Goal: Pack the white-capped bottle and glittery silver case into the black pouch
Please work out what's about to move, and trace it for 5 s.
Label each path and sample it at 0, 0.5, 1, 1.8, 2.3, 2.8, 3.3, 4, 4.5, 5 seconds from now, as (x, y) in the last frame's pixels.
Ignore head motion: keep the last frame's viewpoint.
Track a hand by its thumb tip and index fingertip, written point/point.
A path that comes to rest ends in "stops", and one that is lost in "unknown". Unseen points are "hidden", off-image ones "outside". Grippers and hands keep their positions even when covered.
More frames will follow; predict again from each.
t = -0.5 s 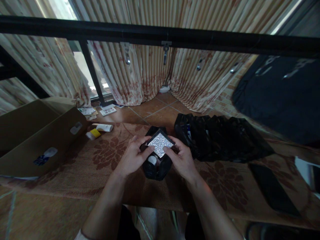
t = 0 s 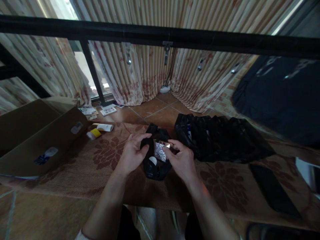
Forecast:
glittery silver case: (161, 151) (155, 148) (155, 148) (156, 147) hidden hidden hidden hidden hidden hidden
white tube: (105, 127) (105, 127) (105, 127) (105, 127) (105, 127) (105, 127) (105, 127) (105, 127) (103, 123) (124, 142)
left hand: (147, 145)/(152, 136) (149, 146)/(154, 138) (151, 142)/(154, 137) (147, 150)/(151, 147) (151, 156)/(155, 153) (149, 143)/(150, 142) (151, 138)/(147, 131) (126, 133)/(122, 129) (112, 125)/(103, 122) (130, 147)/(122, 138)
right hand: (164, 148)/(166, 142) (163, 147)/(163, 140) (167, 146)/(163, 141) (172, 142)/(171, 139) (167, 143)/(162, 145) (167, 142)/(161, 142) (172, 139)/(170, 138) (162, 147)/(167, 139) stops

